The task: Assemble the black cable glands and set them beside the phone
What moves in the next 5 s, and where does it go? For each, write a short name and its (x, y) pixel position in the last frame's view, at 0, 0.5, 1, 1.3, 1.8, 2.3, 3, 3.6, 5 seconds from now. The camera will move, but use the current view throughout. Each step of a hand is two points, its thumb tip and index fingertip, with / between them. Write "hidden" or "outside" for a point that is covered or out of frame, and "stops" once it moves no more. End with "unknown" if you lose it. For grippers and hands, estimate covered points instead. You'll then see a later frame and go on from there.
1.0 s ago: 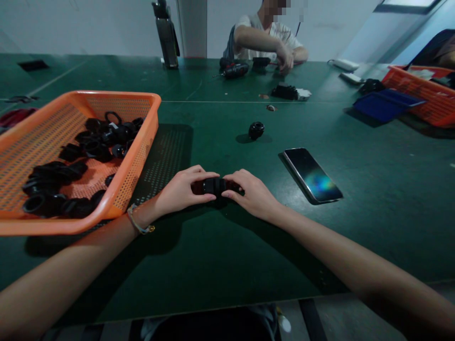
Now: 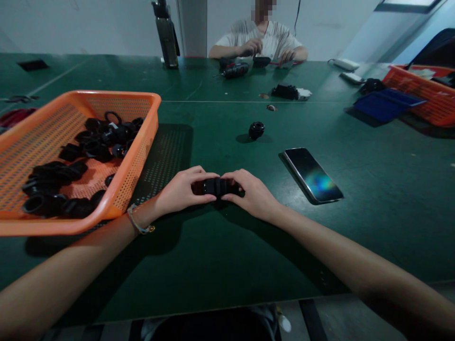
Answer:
left hand: (216, 197)/(220, 178) (215, 197)/(219, 178) (217, 198)/(220, 179) (217, 197)/(218, 175) (218, 196)/(217, 183) (219, 196)/(216, 182) (219, 193)/(214, 187) (217, 196)/(216, 183) (220, 196)/(218, 182)

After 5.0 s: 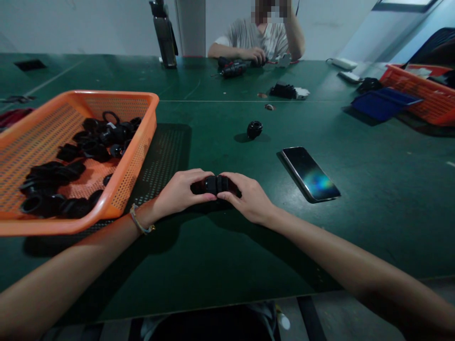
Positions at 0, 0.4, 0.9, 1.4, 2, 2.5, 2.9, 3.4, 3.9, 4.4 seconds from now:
right hand: (217, 193)/(215, 180) (217, 190)/(214, 184) (219, 196)/(215, 181) (219, 196)/(215, 183) (219, 196)/(215, 190) (218, 201)/(214, 180) (218, 196)/(216, 182) (218, 192)/(216, 186) (217, 196)/(213, 173) (214, 200)/(216, 182)

